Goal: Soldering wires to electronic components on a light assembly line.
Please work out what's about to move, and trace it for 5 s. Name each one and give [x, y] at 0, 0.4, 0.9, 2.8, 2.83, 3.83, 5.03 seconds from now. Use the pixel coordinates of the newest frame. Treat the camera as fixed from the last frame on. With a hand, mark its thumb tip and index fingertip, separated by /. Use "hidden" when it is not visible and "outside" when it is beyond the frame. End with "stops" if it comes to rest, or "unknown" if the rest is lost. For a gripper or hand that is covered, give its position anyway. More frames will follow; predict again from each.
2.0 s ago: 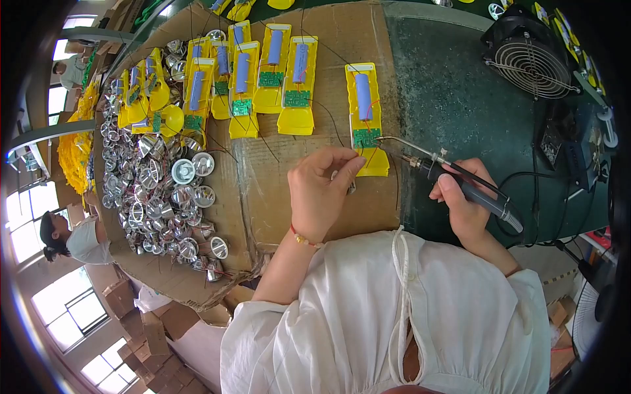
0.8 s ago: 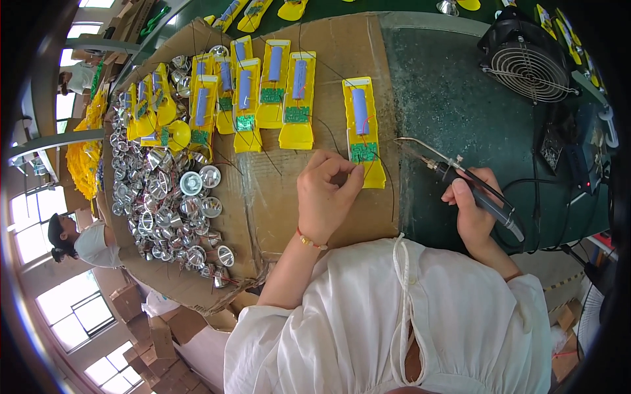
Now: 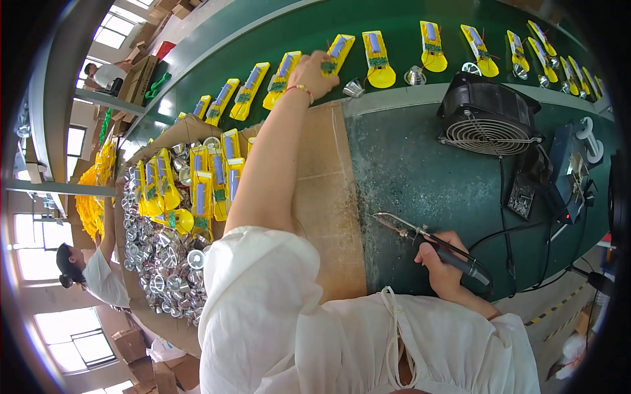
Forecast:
soldering iron with solder feeder: [444, 252] [450, 235] [449, 255] [426, 269] [426, 269] [429, 266] [407, 264]
yellow lamp housing with battery: [337, 54] [324, 203] [329, 221] stops
silver reflector with wires: hidden hidden [197, 255] hidden hidden [315, 277] [311, 282]
left hand: [336, 79]/[327, 56] [350, 236]/[327, 208] [223, 237]/[224, 234] [331, 250]/[324, 245] [323, 250]/[314, 240] [321, 276]/[323, 259] [326, 252]/[324, 254]
right hand: [421, 244]/[427, 239] [443, 229]/[443, 225] [434, 243]/[434, 239] [404, 260]/[410, 252] [406, 259]/[411, 252] [405, 257]/[409, 250] [379, 256]/[386, 249]

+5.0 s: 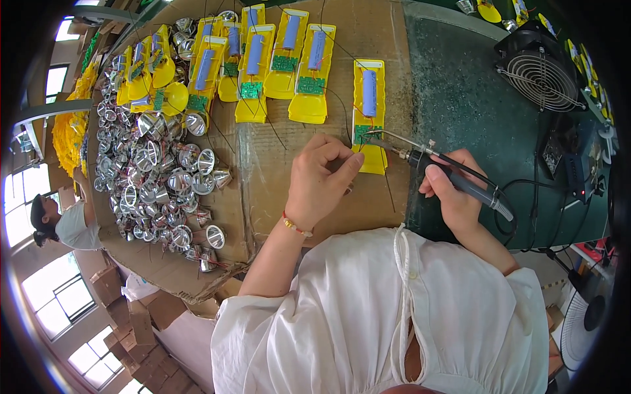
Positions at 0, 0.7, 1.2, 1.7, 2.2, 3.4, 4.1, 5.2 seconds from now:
soldering iron with solder feeder: [459, 181] [488, 179] [494, 178] [502, 163] [499, 188] [470, 195] [477, 204] [477, 200]
yellow lamp housing with battery: [369, 116] [370, 113] outside stops
yellow lamp housing with battery: hidden outside outside [379, 104] [380, 127] stops
silver reflector with wires: [348, 187] [360, 199] outside stops
silver reflector with wires: hidden hidden hidden hidden [171, 171] [372, 211] [395, 227] hidden
left hand: [360, 155]/[354, 158] [349, 149]/[349, 152] outside [393, 145]/[362, 120] [237, 143]/[232, 144] [365, 161]/[360, 168] [371, 174]/[371, 157] [372, 159]/[365, 162]
right hand: [429, 166]/[434, 161] [472, 165]/[475, 159] [479, 161]/[482, 160] [492, 151]/[489, 147] [483, 171]/[482, 165] [446, 183]/[451, 175] [457, 191]/[461, 182] [456, 189]/[461, 179]

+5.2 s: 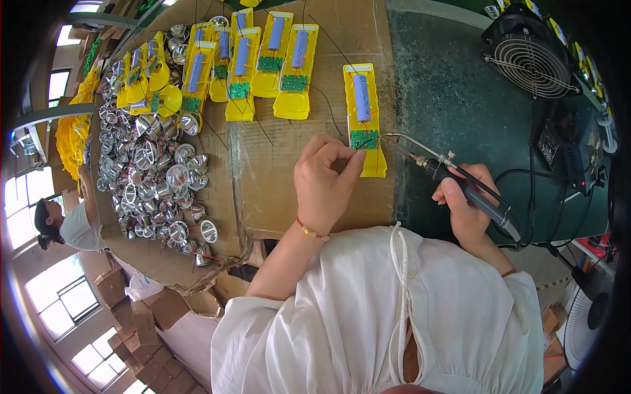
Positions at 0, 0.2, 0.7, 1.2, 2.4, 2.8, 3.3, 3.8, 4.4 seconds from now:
soldering iron with solder feeder: [468, 191] [473, 187] [486, 177] [491, 169] [462, 197] [460, 191] [463, 188] [454, 183] [473, 184]
yellow lamp housing with battery: hidden hidden outside [369, 49] [367, 112] stops
left hand: [359, 152]/[352, 155] [356, 150]/[348, 153] outside [380, 87]/[356, 54] [349, 153]/[345, 155] [357, 144]/[352, 146] [356, 141]/[351, 147] stops
right hand: [445, 179]/[451, 170] [451, 175]/[456, 166] [462, 160]/[468, 156] [474, 156]/[476, 151] [437, 185]/[445, 176] [431, 176]/[439, 169] [436, 174]/[443, 167] [424, 168]/[432, 161] [452, 170]/[457, 159]

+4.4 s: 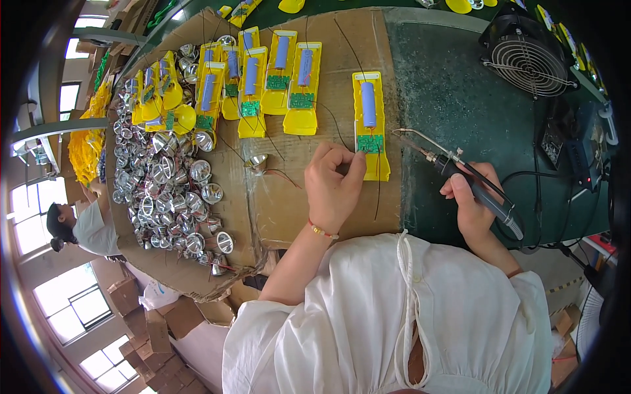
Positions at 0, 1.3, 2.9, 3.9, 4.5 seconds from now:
soldering iron with solder feeder: [475, 190] [494, 173] [472, 181] [465, 190] [463, 183]
left hand: [359, 153]/[354, 160] [375, 157]/[345, 156] [355, 146]/[350, 153] [356, 150]/[352, 149] [364, 144]/[359, 149]
right hand: [454, 177]/[459, 166] [476, 157]/[478, 152] [446, 167]/[450, 161] [438, 175]/[444, 168] [435, 169]/[442, 163]

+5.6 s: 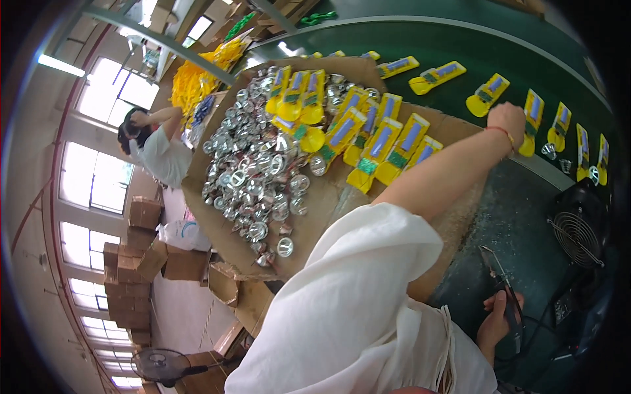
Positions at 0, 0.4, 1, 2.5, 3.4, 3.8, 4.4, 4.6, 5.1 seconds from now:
soldering iron with solder feeder: [509, 300] [498, 312] [512, 306] [468, 319] [475, 317] [471, 322] [466, 320] [467, 319] [477, 319]
yellow lamp housing with battery: [530, 122] [562, 138] stops
yellow lamp housing with battery: [488, 95] [488, 95] [463, 194] [438, 236] stops
left hand: [516, 137]/[512, 125] [503, 85]/[493, 68] [467, 196]/[469, 160] [417, 250]/[409, 248] [422, 249]/[413, 251] [412, 266]/[419, 256] [421, 256]/[417, 253] stops
right hand: [502, 290]/[505, 288] [487, 297]/[493, 298] [508, 291]/[511, 288] [457, 302]/[464, 299] [464, 301]/[470, 298] [461, 304]/[469, 300] [454, 301]/[462, 298] [455, 301]/[462, 299] [466, 300]/[473, 296]

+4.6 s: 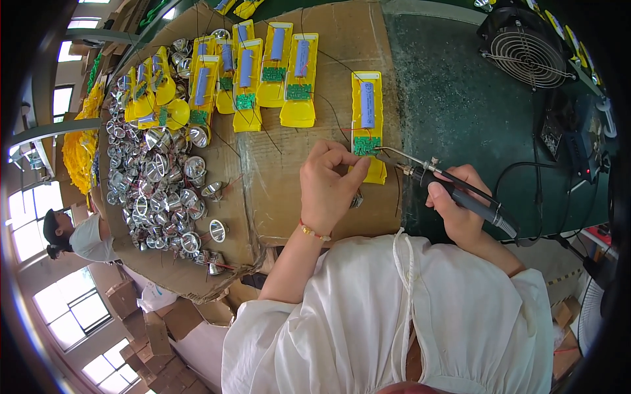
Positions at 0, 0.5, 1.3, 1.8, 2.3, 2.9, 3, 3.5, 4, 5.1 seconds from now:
soldering iron with solder feeder: [461, 197] [472, 190] [486, 176] [497, 165] [496, 174] [477, 190] [467, 194] [458, 186] [459, 184] [463, 186]
yellow lamp housing with battery: hidden hidden outside [366, 114] [361, 121] stops
silver reflector with wires: [356, 201] [354, 199] outside outside outside outside outside outside outside hidden
left hand: [363, 160]/[358, 159] [361, 157]/[355, 156] outside [381, 152]/[344, 112] [248, 173]/[242, 171] [293, 172]/[291, 168] [326, 163]/[324, 158] [352, 150]/[344, 141] [343, 150]/[337, 139] [342, 154]/[337, 150]
right hand: [434, 185]/[441, 178] [446, 177]/[451, 169] [457, 158]/[462, 155] [480, 148]/[479, 144] [475, 156]/[476, 151] [452, 179]/[457, 171] [440, 184]/[447, 174] [423, 173]/[431, 166] [426, 170]/[432, 164] [430, 173]/[436, 165]

